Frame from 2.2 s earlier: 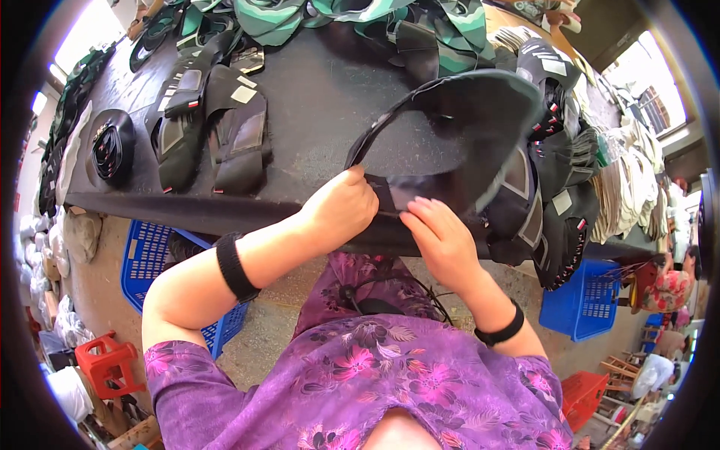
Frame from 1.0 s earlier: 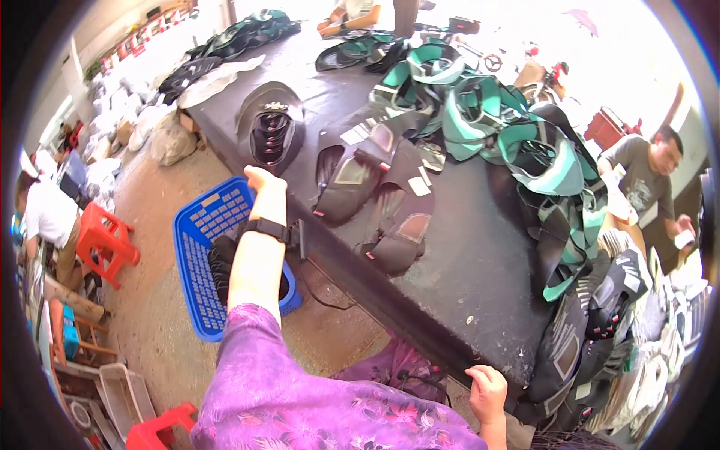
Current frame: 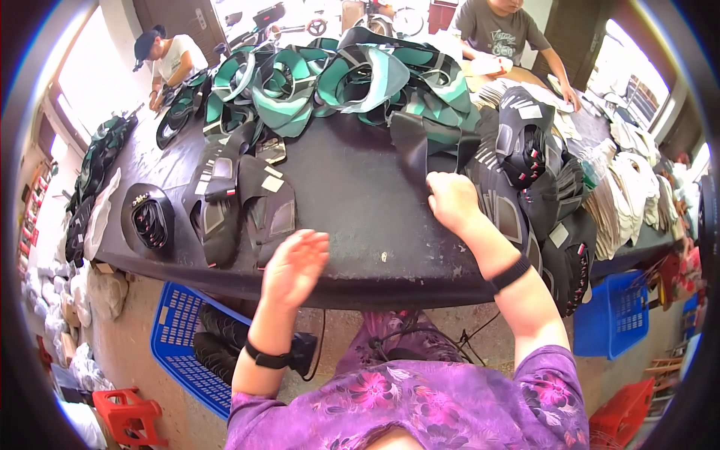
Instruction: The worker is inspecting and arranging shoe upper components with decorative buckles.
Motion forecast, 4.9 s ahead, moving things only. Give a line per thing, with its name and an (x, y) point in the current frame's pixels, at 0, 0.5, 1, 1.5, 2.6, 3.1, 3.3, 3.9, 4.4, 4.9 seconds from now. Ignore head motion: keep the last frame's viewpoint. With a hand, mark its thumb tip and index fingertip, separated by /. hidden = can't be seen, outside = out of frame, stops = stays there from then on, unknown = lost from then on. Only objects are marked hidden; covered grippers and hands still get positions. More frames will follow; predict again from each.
black shoe upper with gold buckle: (430, 148) (405, 240) (410, 235) (414, 228) (414, 228) (414, 228) (414, 228) (414, 228) (414, 228) (410, 234)
black fabric shoe lining with white label: (270, 208) (270, 208) (270, 208) (270, 208) (270, 208) (270, 208) (270, 208) (270, 208) (269, 215) (263, 160)
left hand: (293, 239)/(305, 232) (368, 207)/(373, 191) (361, 230)/(357, 201) (378, 255)/(380, 225) (322, 402)/(323, 403) (322, 323)/(320, 324) (371, 316)/(369, 311) (353, 366)/(356, 359) (270, 255)/(259, 249) (271, 114)/(274, 115)
right hand: (430, 197)/(432, 189) (444, 318)/(438, 305) (451, 298)/(449, 266) (516, 349)/(514, 347) (479, 374)/(480, 371) (452, 369)/(453, 363) (446, 330)/(451, 310) (485, 351)/(487, 344) (456, 280)/(455, 245) (464, 277)/(463, 254)

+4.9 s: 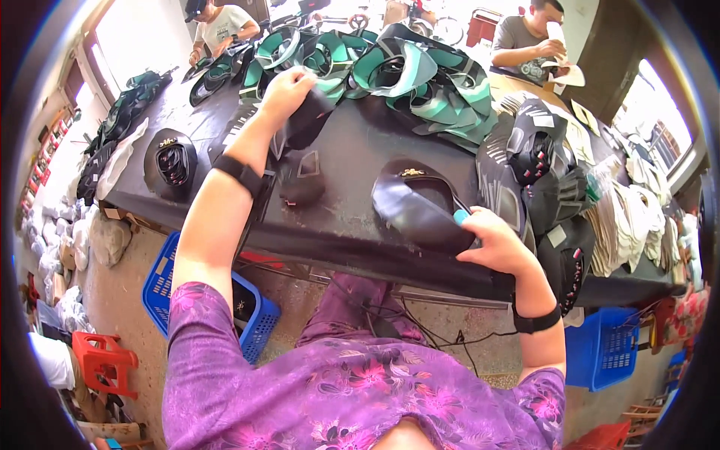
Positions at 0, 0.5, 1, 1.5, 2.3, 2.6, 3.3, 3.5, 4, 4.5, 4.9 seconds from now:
black shoe upper with gold buckle: (422, 205) (442, 184) (414, 199) (405, 198) (415, 187) (410, 184) (407, 193) (416, 190) (406, 194) stops
black fabric shoe lining with white label: (304, 115) (398, 167) (381, 179) (381, 179) (420, 191) (419, 188) (414, 192) (413, 193) (409, 196) (405, 192) (405, 191)
left hand: (321, 75)/(322, 78) (411, 237)/(416, 220) (359, 179)/(384, 198) (379, 171)/(380, 156) (413, 233)/(412, 228) (409, 237)/(410, 234) (404, 266)/(414, 242) (398, 255)/(407, 234) (395, 244)/(399, 225) (392, 232)/(393, 220) (393, 232)/(391, 222)
right hand: (465, 253)/(468, 230) (449, 233)/(462, 202) (419, 271)/(419, 260) (426, 284)/(428, 255) (413, 269)/(425, 231) (407, 267)/(421, 220) (421, 273)/(419, 237) (414, 261)/(414, 237) (408, 249)/(409, 228) (400, 240)/(404, 221) (399, 241)/(402, 223)

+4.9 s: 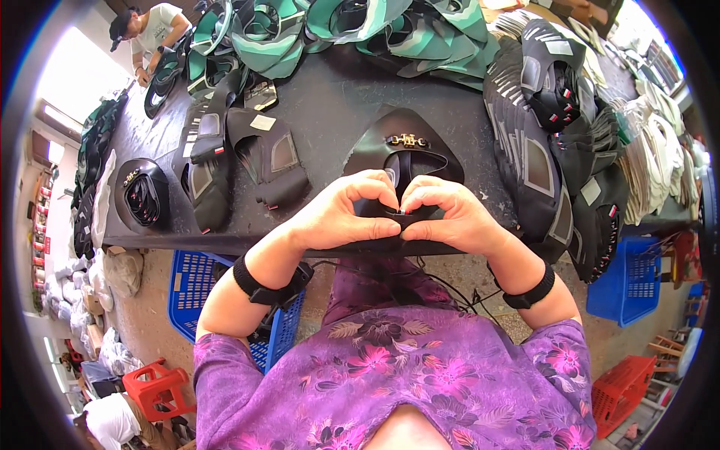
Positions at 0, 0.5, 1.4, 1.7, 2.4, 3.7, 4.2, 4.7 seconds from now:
black shoe upper with gold buckle: (405, 166) (403, 164) (392, 170) (402, 150) (409, 147) (412, 200) (424, 199) (421, 223)
black fabric shoe lining with white label: (401, 169) (401, 168) hidden hidden hidden hidden (416, 189) hidden
left hand: (396, 235)/(391, 220) (400, 229)/(386, 221) (405, 261)/(389, 239) (408, 251)/(401, 229) (393, 243)/(384, 224) (360, 261)/(355, 260) (404, 316)/(396, 277) (387, 184)/(400, 151)
right hand: (406, 241)/(404, 216) (404, 229)/(400, 215) (408, 240)/(410, 210) (419, 231)/(416, 209) (445, 206)/(436, 194) (449, 212)/(428, 200) (452, 201)/(439, 193) (439, 233)/(425, 226)

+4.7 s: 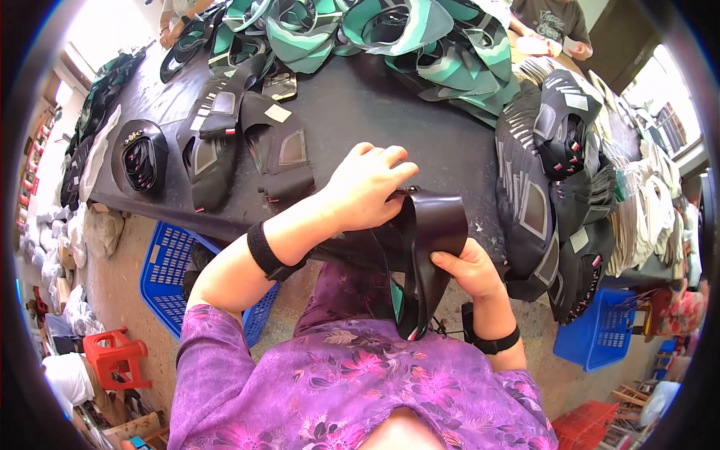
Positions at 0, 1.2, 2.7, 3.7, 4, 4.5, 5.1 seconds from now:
black shoe upper with gold buckle: (419, 242) (406, 234) (416, 211) (411, 209) (407, 213) (402, 215) (404, 219)
left hand: (393, 199)/(412, 170) (420, 242)/(422, 244) (370, 210)/(377, 190) (390, 230)/(415, 226) (382, 221)/(408, 210) (355, 194)/(406, 194) (382, 211)/(406, 210)
right hand: (434, 255)/(422, 246) (446, 255)/(439, 228) (472, 199)/(493, 176) (431, 307)/(459, 290) (429, 300)/(441, 292) (432, 299)/(440, 295) (431, 295)/(437, 282)

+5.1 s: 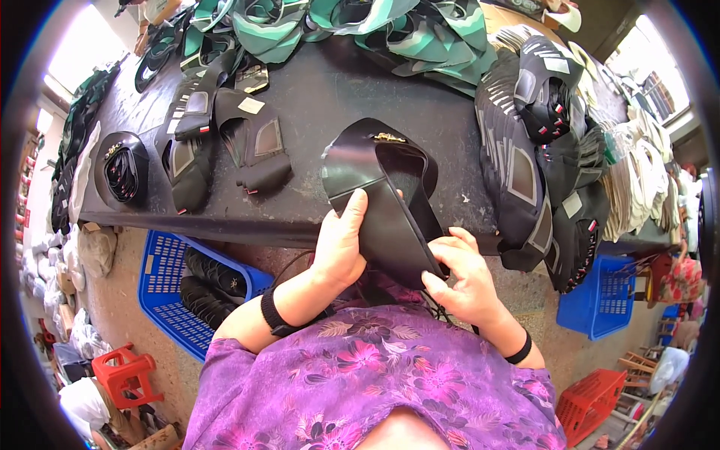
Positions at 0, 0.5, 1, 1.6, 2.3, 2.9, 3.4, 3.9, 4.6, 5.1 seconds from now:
black shoe upper with gold buckle: (382, 197) (394, 199) (391, 195) (394, 166) (396, 179) (401, 186) (409, 202) (376, 178) (392, 177) (408, 163)
black fabric shoe lining with white label: hidden hidden hidden hidden hidden hidden hidden (374, 166) (387, 164) (397, 155)
left hand: (358, 191)/(385, 188) (352, 185)/(356, 169) (356, 176)/(377, 172) (367, 187)/(384, 184) (334, 167)/(360, 161) (343, 167)/(364, 146) (361, 179)/(400, 151) (350, 226)/(379, 211) (326, 215)/(342, 162) (320, 193)/(318, 182)
right hand: (420, 273)/(425, 259) (409, 269)/(415, 227) (408, 272)/(413, 249) (383, 244)/(395, 236) (450, 191)/(431, 164) (469, 170)/(432, 156) (508, 206)/(452, 144) (433, 237)/(409, 215) (438, 231)/(435, 225) (351, 222)/(360, 171)

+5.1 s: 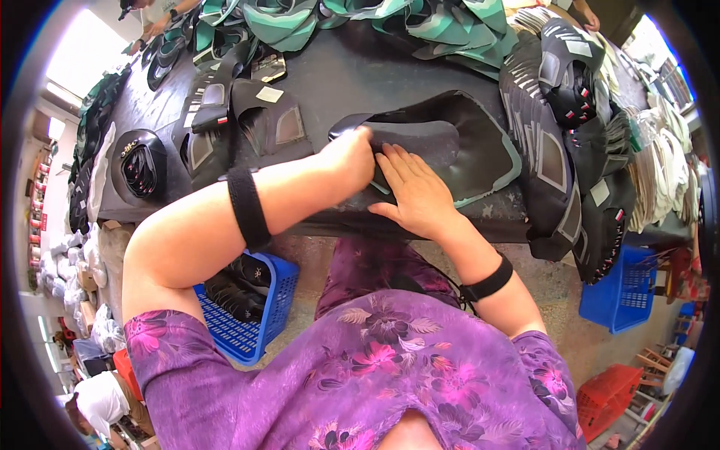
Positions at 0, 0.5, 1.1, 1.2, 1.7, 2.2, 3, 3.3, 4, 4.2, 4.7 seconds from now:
black shoe upper with gold buckle: (433, 148) (431, 151) (409, 148) (414, 149) (419, 146) (412, 143) (347, 127) (341, 155) (322, 160) (334, 142) (265, 113)
left hand: (343, 180)/(341, 169) (320, 184)/(325, 168) (347, 186)/(331, 177) (348, 183)/(335, 175) (326, 179)/(327, 172) (316, 184)/(324, 176) (365, 214)/(382, 165) (381, 226)/(397, 176) (358, 252)/(362, 211) (348, 249)/(346, 223) (316, 245)/(289, 212)
right hand: (377, 210)/(385, 157) (360, 191)/(360, 154) (366, 181)/(363, 162) (366, 178)/(363, 161) (353, 195)/(359, 150) (364, 222)/(352, 178) (425, 198)/(429, 194) (419, 195)/(412, 183) (410, 193)/(409, 187) (413, 181)/(408, 174) (330, 219)/(310, 191)

